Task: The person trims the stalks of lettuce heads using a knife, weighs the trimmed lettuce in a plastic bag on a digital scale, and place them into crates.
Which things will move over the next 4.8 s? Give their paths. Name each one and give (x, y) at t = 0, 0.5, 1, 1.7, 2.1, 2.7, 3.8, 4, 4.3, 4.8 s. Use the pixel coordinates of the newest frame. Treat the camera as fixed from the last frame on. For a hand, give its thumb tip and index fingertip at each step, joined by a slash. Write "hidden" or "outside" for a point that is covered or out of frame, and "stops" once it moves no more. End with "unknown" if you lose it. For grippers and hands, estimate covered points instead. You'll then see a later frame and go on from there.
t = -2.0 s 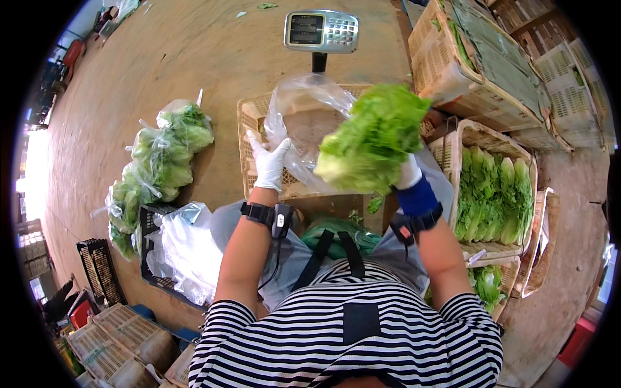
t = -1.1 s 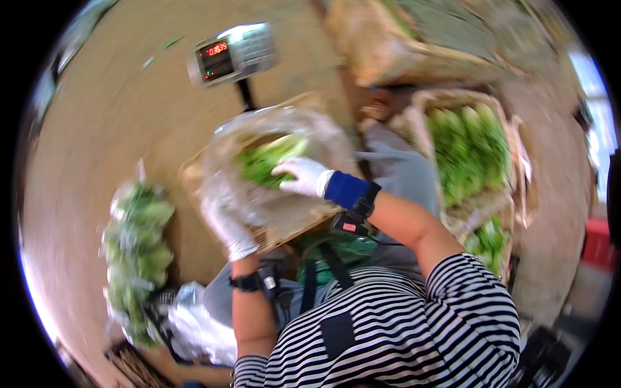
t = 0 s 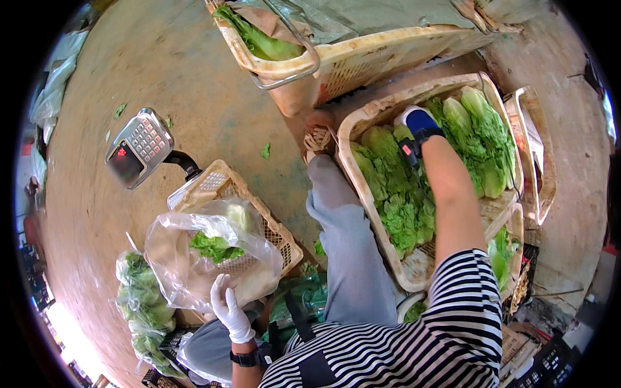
green romaine lettuce head: (419, 141) (471, 243) (394, 295) (435, 362) (433, 362) (432, 345) (411, 311) (427, 317) (448, 324) (484, 336)
knife with wooden handle: (444, 283) (444, 283) (444, 283) (461, 340) (449, 335) (480, 311) (419, 350) (471, 315) (474, 295) (522, 317)
left hand: (230, 288)/(221, 276) (390, 310)/(394, 269) (383, 281)/(398, 268) (436, 366)/(453, 325) (427, 368)/(447, 331) (439, 342)/(447, 311) (408, 286)/(421, 285) (427, 296)/(434, 286) (449, 320)/(460, 301) (492, 323)/(496, 303)
right hand: (399, 123)/(409, 115) (527, 239)/(524, 214) (447, 278)/(466, 270) (463, 356)/(470, 349) (453, 355)/(454, 350) (460, 336)/(460, 327) (414, 356)/(406, 364) (442, 337)/(444, 320) (459, 314)/(451, 301) (493, 338)/(493, 323)

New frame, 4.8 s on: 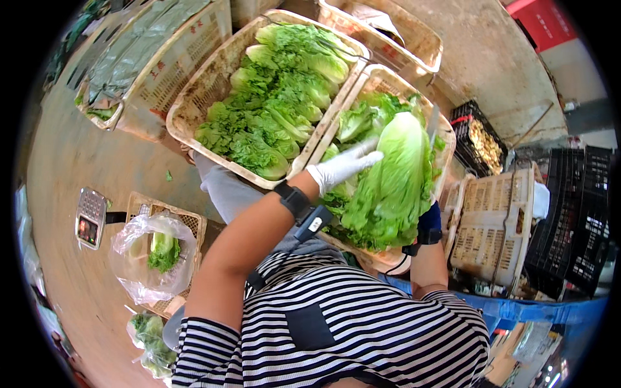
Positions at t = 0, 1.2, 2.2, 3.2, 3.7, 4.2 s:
green romaine lettuce head: (396, 179) (227, 183) (188, 224) (153, 276) (160, 268) (175, 238)
knife with wooden handle: (432, 131) (340, 138) (316, 162) stops
left hand: (373, 155)/(372, 138) (191, 181)/(212, 162) (166, 248)/(164, 223) (163, 288)/(139, 287) (177, 297)/(173, 296) (196, 287)/(183, 270)
right hand: (414, 174)/(400, 161) (342, 148)/(346, 151) (212, 209)/(204, 179) (160, 254)/(159, 241) (167, 248)/(165, 232) (177, 214)/(176, 220)

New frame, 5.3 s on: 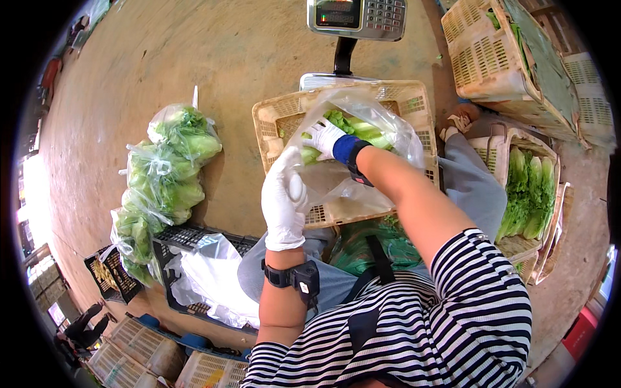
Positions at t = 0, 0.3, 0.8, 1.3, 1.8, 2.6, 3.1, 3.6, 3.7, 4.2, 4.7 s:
green romaine lettuce head: (318, 141) (323, 141) (346, 142) stops
green romaine lettuce head: hidden hidden hidden (575, 205) (548, 187) (555, 198) (554, 297) (529, 332) (532, 341) (526, 358) (524, 360)
knife with wooden handle: (498, 271) (498, 271) (498, 271) (498, 271) (498, 271) (498, 271) (495, 270) (492, 269) (501, 277) (499, 321) (488, 321)
clear plastic bag: (351, 150) (347, 154) (353, 145) (365, 146) stops
left hand: (281, 163)/(296, 150) (272, 156)/(280, 137) (265, 152)/(268, 138) (275, 155)/(248, 141) (421, 186)/(409, 160) (408, 186)/(407, 168) (535, 282)/(551, 242) (501, 291)/(500, 267) (501, 308)/(505, 280) (492, 335)/(499, 317) (488, 338)/(495, 319)
right hand: (318, 159)/(300, 141) (346, 144)/(345, 119) (373, 129)/(372, 113) (510, 203)/(509, 185) (541, 164)/(550, 166) (554, 198)/(562, 194) (551, 271)/(549, 253) (485, 272)/(483, 270) (490, 285)/(490, 280) (493, 337)/(500, 334) (484, 337)/(489, 336)

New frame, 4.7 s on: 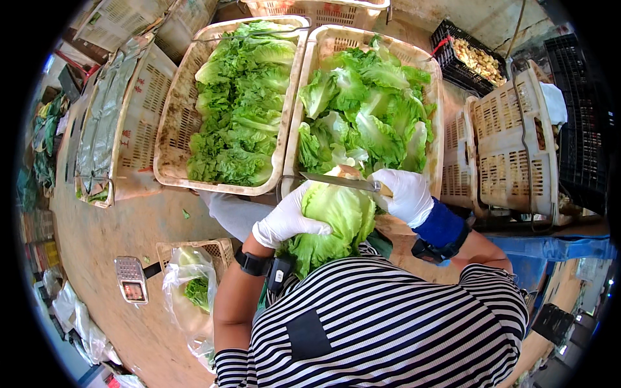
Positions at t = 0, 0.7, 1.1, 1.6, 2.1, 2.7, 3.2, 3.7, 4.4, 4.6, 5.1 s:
green romaine lettuce head: (332, 221) (304, 216) (318, 210) (249, 205) (210, 258) (216, 261) (208, 270) (215, 248) (177, 212) (162, 200) (252, 90)
knife with wooden handle: (347, 182) (347, 142) (349, 131) (353, 112) (266, 152) (341, 126) (274, 164) hidden hidden hidden (281, 168)
left hand: (332, 232)/(335, 181) (279, 178)/(292, 172) (352, 81)/(339, 68) (234, 216)/(261, 195) (224, 246)/(231, 229) (229, 251)/(237, 239) (222, 256)/(233, 240) (219, 254)/(230, 237) (177, 243)/(183, 224) (223, 206)/(204, 201) (243, 191)/(235, 185)
right hand: (376, 191)/(376, 180) (338, 168)/(338, 164) (355, 167)/(338, 160) (336, 154)/(328, 123) (274, 181)/(281, 169) (337, 138)/(342, 131) (289, 170)/(289, 154) (241, 177)/(244, 168) (252, 198)/(241, 178) (237, 202)/(237, 163) (299, 118)/(283, 117)

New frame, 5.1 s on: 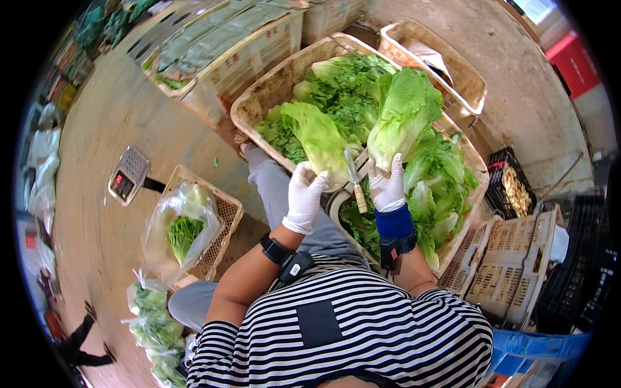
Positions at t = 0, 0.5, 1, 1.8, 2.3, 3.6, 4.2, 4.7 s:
green romaine lettuce head: (403, 116) (357, 135) (298, 134) (295, 161) (282, 178) (292, 159) (278, 177) (254, 198)
left hand: (334, 175)/(330, 167) (324, 158)/(329, 152) (299, 158)/(293, 144) (287, 175)/(314, 174) (280, 193)/(303, 211) (289, 206)/(269, 172) (263, 207)/(269, 190) (258, 236)/(240, 199)
right hand: (399, 156)/(385, 147) (382, 178)/(360, 171) (331, 183)/(342, 171) (378, 170)/(376, 154) (329, 142)/(328, 133) (309, 197)/(316, 166) (306, 194)/(279, 207) (298, 192)/(293, 159)

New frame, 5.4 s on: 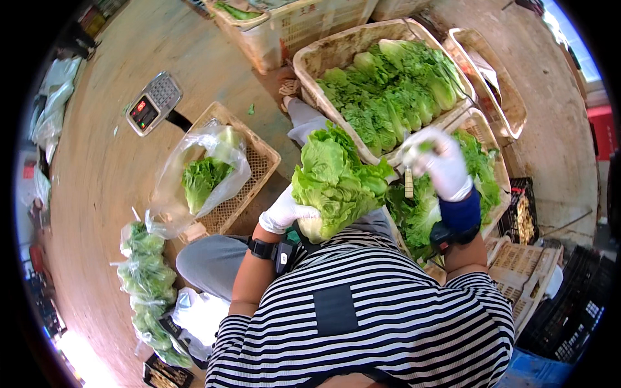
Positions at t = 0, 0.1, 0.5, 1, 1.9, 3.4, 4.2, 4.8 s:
green romaine lettuce head: (226, 145) (226, 145) (226, 145) (226, 145) (226, 145) (216, 155) (223, 147) (223, 147)
green romaine lettuce head: (336, 182) (336, 182) (348, 191) (347, 191) (284, 183) (188, 189) (220, 195) (220, 195)
clear plastic bag: (201, 178) (201, 178) (201, 178) (201, 178) (201, 178) (187, 185) (218, 185) (218, 185)
left hand: (318, 214)/(322, 174) (319, 215)/(324, 174) (324, 223)/(331, 176) (324, 222)/(333, 178) (194, 213)/(166, 214) (142, 237)/(142, 239) (214, 231)/(208, 225) (249, 226)/(252, 223)
right hand: (403, 164)/(402, 151) (417, 157)/(411, 133) (442, 161)/(435, 150) (416, 171)/(415, 161) (280, 170)/(273, 147) (234, 148)/(209, 123) (385, 134)/(386, 132) (373, 139)/(378, 148)

